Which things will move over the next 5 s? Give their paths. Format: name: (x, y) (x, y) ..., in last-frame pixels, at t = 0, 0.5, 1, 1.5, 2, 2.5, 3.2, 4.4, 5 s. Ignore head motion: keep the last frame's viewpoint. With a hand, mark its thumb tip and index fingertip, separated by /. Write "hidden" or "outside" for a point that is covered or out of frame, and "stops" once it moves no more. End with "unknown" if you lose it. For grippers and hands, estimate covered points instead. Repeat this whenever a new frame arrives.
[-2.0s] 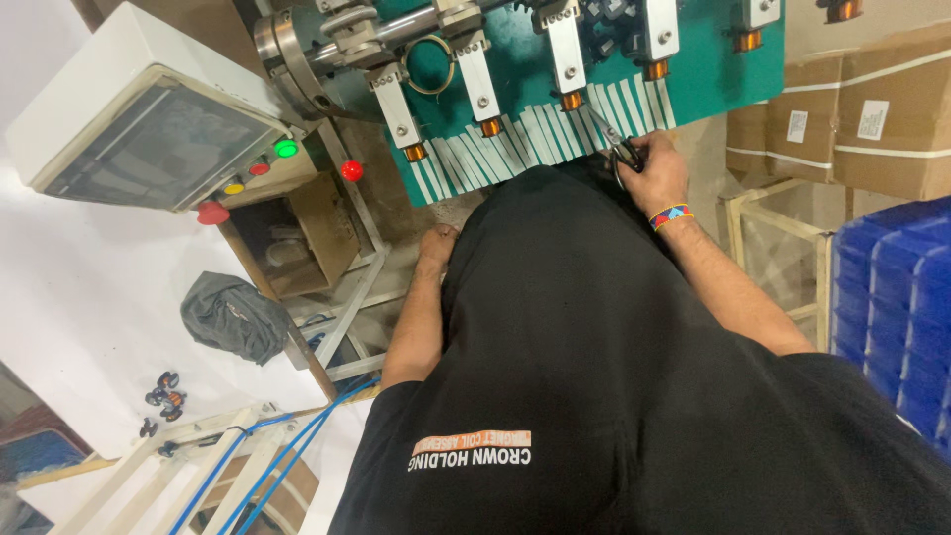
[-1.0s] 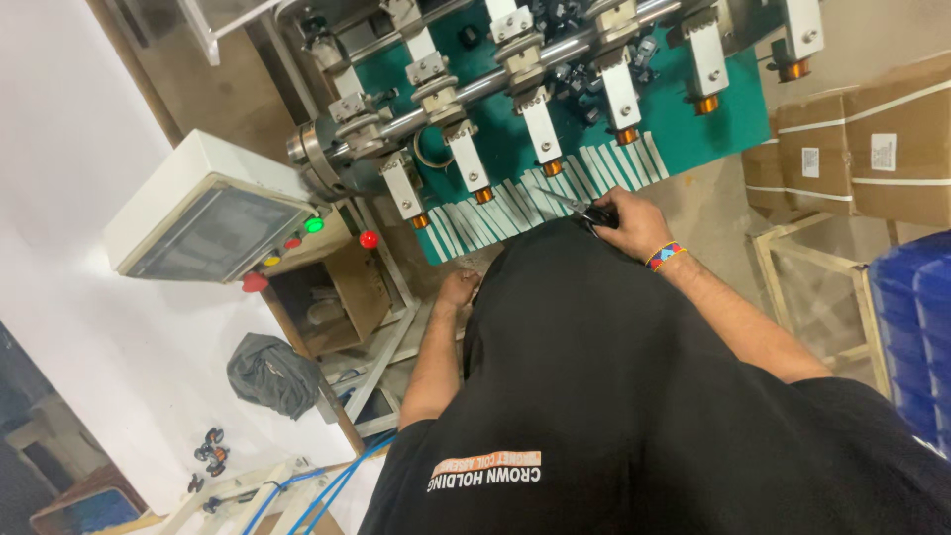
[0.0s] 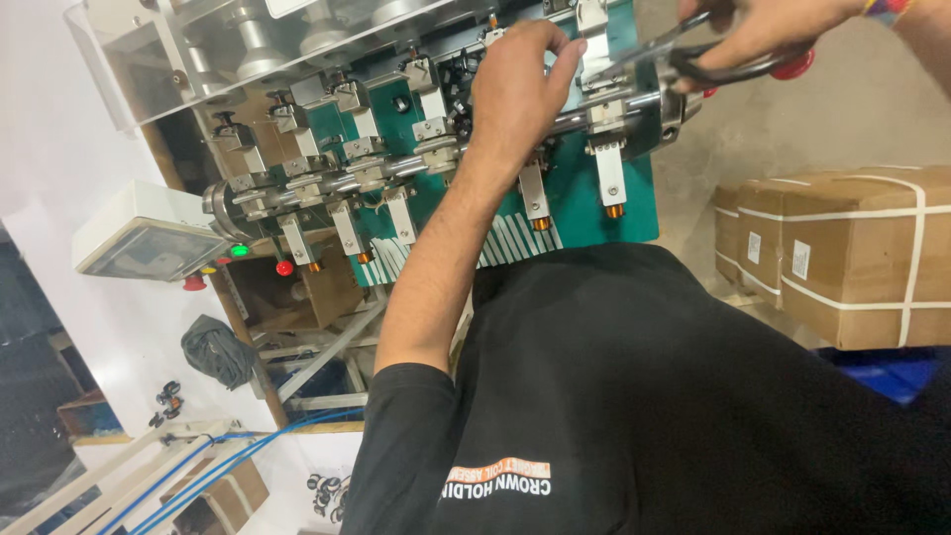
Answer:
black-handled scissors: (684, 48) (675, 76) (709, 151) (621, 66) (581, 136) (552, 114) (493, 190) (416, 218) (302, 179)
left hand: (584, 44)/(563, 45) (573, 6)/(559, 6) (630, 33)/(613, 37) (496, 48)/(482, 59) (512, 45)/(499, 45) (432, 61)/(425, 69) (463, 81)/(455, 79) (386, 112)/(378, 111) (303, 138)/(300, 143)
right hand: (691, 80)/(717, 52) (693, 94)/(680, 41) (746, 179)/(726, 123) (658, 102)/(650, 28) (616, 154)/(598, 109) (589, 150)/(584, 82) (538, 209)/(519, 162) (460, 235)/(448, 191) (353, 194)/(343, 145)

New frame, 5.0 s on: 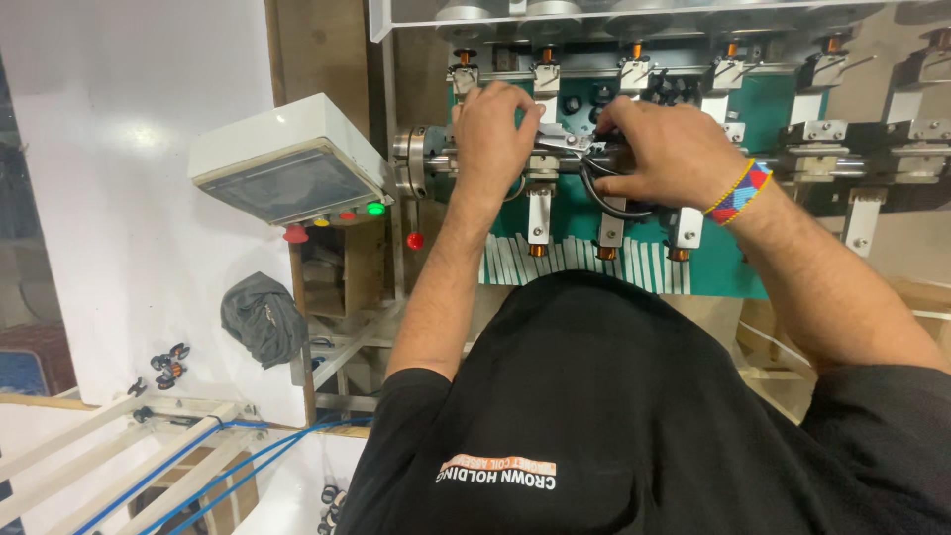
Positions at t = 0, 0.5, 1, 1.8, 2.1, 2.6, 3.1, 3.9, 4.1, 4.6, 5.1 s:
black-handled scissors: (587, 149) (620, 242) (560, 147) (647, 315) (705, 242) (712, 243) (709, 154) stops
copper coil on black bobbin: (839, 263) (839, 263) (839, 263) (839, 263) (839, 263) (839, 263) (839, 263) (839, 263) (838, 259) (709, 277) (587, 294)
left hand: (541, 106)/(530, 111) (577, 105)/(573, 106) (459, 90)/(449, 97) (493, 98)/(490, 96) (521, 113)/(512, 105) (692, 246)/(689, 234) (809, 275)/(872, 252) (788, 254)/(782, 256) (777, 293)/(766, 301) (646, 345)/(660, 319) (581, 296)/(585, 270)
right hand: (604, 180)/(611, 125) (630, 265)/(626, 220) (563, 189)/(569, 128) (653, 321)/(650, 304) (706, 256)/(720, 242) (720, 253)/(743, 229) (708, 287)/(716, 259) (832, 253)/(792, 239) (824, 232)/(788, 239) (648, 297)/(645, 322) (594, 316)/(578, 327)

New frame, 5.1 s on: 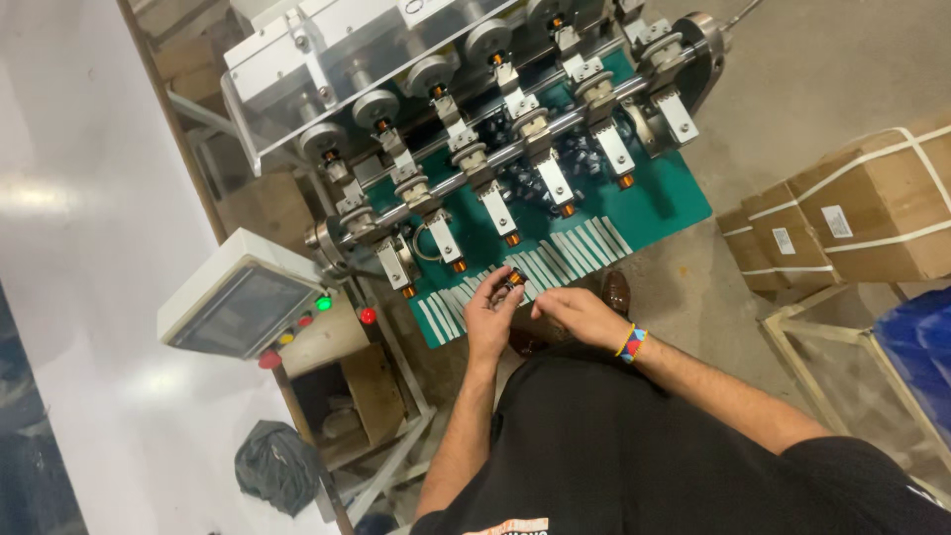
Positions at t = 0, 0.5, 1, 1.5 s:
copper coil on black bobbin: (514, 278) (556, 268) (569, 259) (579, 299)
left hand: (521, 289)/(513, 267) (554, 281)/(549, 258) (567, 273)/(553, 254) (581, 315)/(563, 298)
right hand: (541, 300)/(539, 319) (569, 288)/(571, 291) (604, 258)/(603, 242) (603, 216)/(597, 210)

